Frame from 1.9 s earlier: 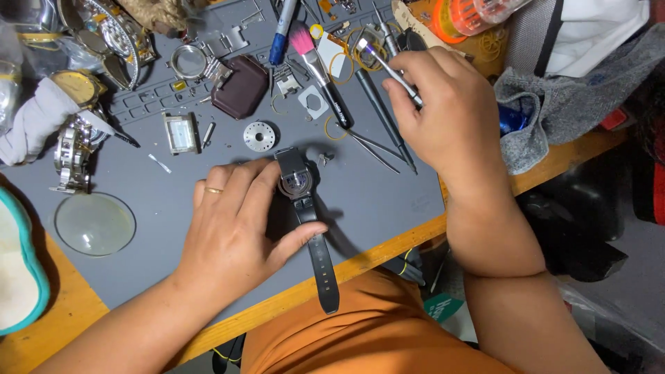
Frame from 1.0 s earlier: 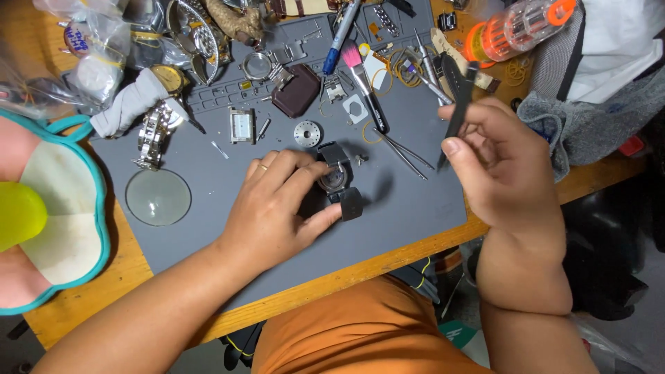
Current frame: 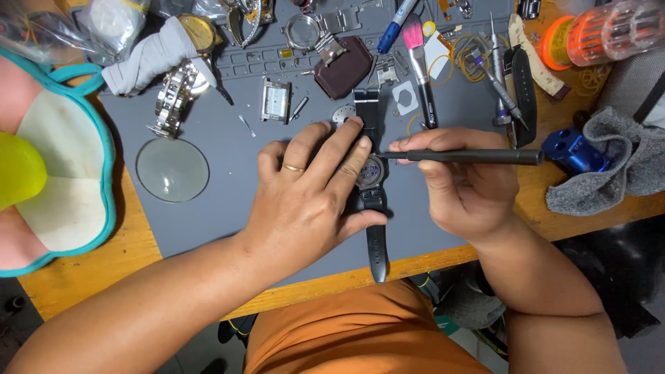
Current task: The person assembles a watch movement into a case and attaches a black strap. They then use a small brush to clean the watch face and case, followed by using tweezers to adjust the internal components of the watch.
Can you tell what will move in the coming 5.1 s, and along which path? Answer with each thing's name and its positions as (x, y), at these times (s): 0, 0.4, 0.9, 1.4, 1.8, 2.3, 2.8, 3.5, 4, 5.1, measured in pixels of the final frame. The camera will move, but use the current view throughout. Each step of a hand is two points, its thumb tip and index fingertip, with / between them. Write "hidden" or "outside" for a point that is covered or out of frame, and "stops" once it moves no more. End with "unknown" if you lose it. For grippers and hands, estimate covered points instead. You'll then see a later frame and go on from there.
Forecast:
dark gray precision screwdriver: (465, 157) (465, 156) (450, 170) (431, 178) (434, 180) (427, 178) (427, 178) (433, 175) (438, 167) (472, 141)
left hand: (391, 220)/(364, 140) (388, 218)/(364, 139) (387, 221)/(362, 142) (384, 223)/(360, 143) (382, 221)/(359, 141) (381, 222)/(360, 142) (383, 220)/(360, 143) (381, 220)/(358, 142) (381, 220)/(359, 141) (374, 191)/(369, 185)
right hand: (428, 164)/(441, 147) (423, 158)/(414, 146) (410, 173)/(415, 155) (455, 170)/(403, 148) (504, 168)/(404, 148) (414, 180)/(411, 153) (420, 178)/(407, 157) (439, 175)/(404, 152) (402, 173)/(425, 136) (453, 155)/(583, 98)

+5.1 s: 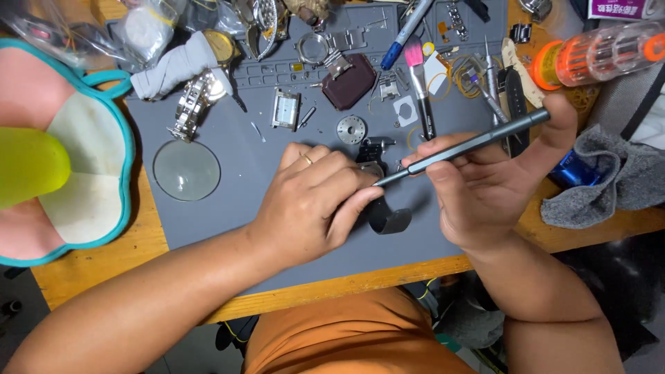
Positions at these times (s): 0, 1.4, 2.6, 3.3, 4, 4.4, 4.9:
dark gray precision screwdriver: (465, 146) (627, 130) (613, 111) (620, 123) (601, 127) (545, 126) (479, 152)
left hand: (377, 189)/(372, 184) (387, 92)/(377, 69) (463, 96)/(508, 50) (494, 137)/(549, 105) (365, 166)/(366, 171) (388, 197)/(383, 162) (398, 218)/(383, 146)
right hand: (449, 160)/(559, 109) (576, 125)/outside (591, 113)/outside (600, 125)/outside (569, 128)/outside (517, 131)/outside (451, 164)/(557, 144)

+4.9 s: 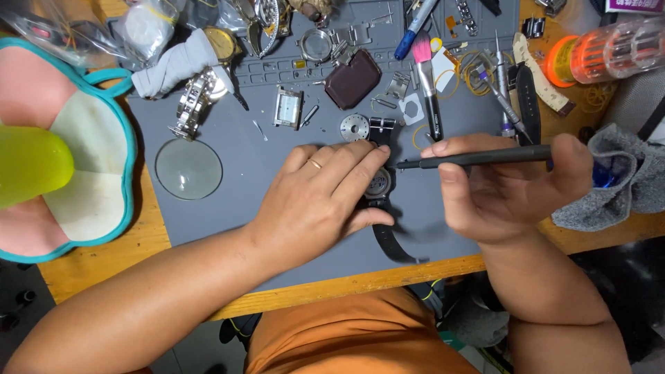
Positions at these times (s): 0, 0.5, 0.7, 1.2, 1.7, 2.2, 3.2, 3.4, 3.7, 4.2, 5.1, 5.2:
dark gray precision screwdriver: (480, 158) (464, 161) (460, 161) (438, 189) (434, 184) (431, 188) (430, 188) (434, 181) (433, 180) (426, 191) stops
left hand: (396, 223)/(382, 148) (396, 226)/(380, 133) (396, 227)/(379, 131) (394, 227)/(375, 128) (392, 229)/(374, 131) (394, 227)/(378, 135) (394, 230)/(379, 137) (391, 229)/(376, 138) (392, 230)/(376, 138) (392, 231)/(376, 138) (392, 229)/(374, 150) (392, 229)/(375, 150)
right hand: (452, 168)/(561, 153) (438, 172)/(524, 159) (436, 174)/(521, 164) (421, 195)/(436, 182) (402, 192)/(478, 185) (401, 191)/(482, 201) (407, 186)/(440, 188) (397, 190)/(475, 174) (399, 187)/(415, 163) (396, 192)/(476, 201) (398, 194)/(429, 166) (408, 188)/(474, 180)

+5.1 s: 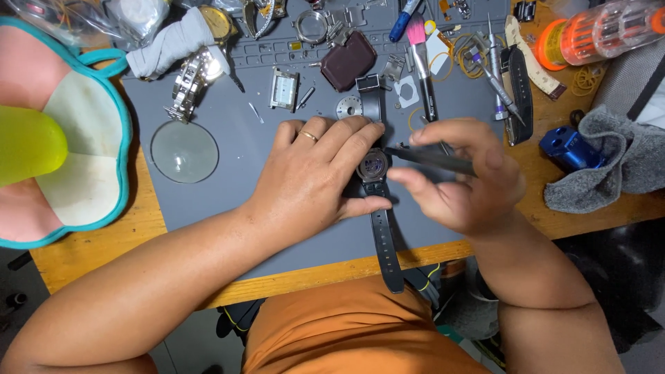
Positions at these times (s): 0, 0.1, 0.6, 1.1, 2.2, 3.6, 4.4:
dark gray precision screwdriver: (432, 160) (432, 156) (444, 149) (448, 143) (478, 144) (515, 128) (508, 123)
left hand: (393, 207)/(375, 127) (394, 207)/(376, 128) (395, 207)/(376, 127) (394, 207)/(376, 127) (395, 206)/(378, 126) (274, 40)/(268, 43) (266, 58)/(257, 65)
right hand: (400, 169)/(430, 138) (409, 162)/(476, 139) (416, 159)/(498, 133) (416, 154)/(510, 131) (441, 150)/(562, 133) (486, 135)/(603, 117) (480, 130)/(601, 108)

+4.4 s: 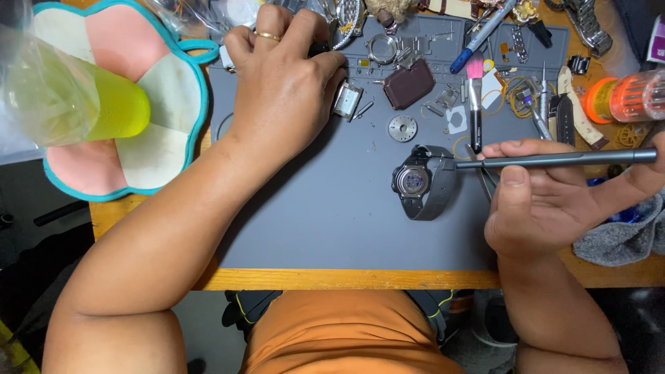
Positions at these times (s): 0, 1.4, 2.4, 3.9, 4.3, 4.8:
dark gray precision screwdriver: (556, 159) (494, 170) (471, 198) (438, 231) (440, 230) (441, 224)
left hand: (341, 67)/(331, 72) (422, 224)/(422, 140) (411, 225)/(417, 138) (413, 236)/(416, 143) stops
right hand: (525, 162)/(651, 157) (465, 184)/(565, 169) (441, 211)/(518, 194) (406, 238)/(465, 257) (414, 231)/(468, 240) (426, 223)/(478, 230)

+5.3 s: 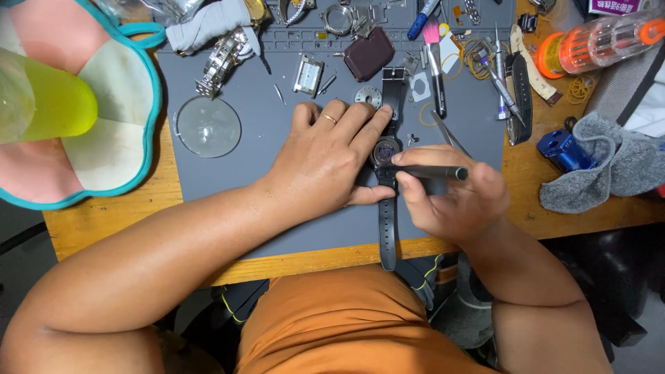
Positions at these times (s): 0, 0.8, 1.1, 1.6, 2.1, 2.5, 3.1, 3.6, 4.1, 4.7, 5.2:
black strap wristwatch: (387, 153) (386, 154) (387, 154) (389, 153) (392, 153) (391, 154) (391, 154) (396, 149) (385, 119) (385, 114) (383, 114)
dark gray precision screwdriver: (424, 171) (419, 178) (419, 178) (421, 181) (428, 177) (425, 183) (426, 181) (436, 172) (413, 121) (429, 132) (424, 126)
left hand: (390, 199)/(384, 107) (395, 197)/(385, 108) (395, 197)/(386, 107) (395, 198)/(387, 108) (397, 198)/(391, 108) (397, 199)/(390, 108) (396, 200)/(391, 108) (394, 191)/(395, 104) (382, 163)/(382, 74) (396, 159)/(380, 72) (391, 156)/(379, 71)
right hand: (406, 176)/(472, 171) (395, 187)/(451, 183) (400, 185)/(456, 176) (398, 192)/(456, 189) (412, 186)/(466, 183) (408, 187)/(464, 185) (409, 187)/(457, 183) (412, 180)/(458, 183) (400, 137)/(435, 116) (391, 153)/(458, 134) (401, 146)/(465, 114)

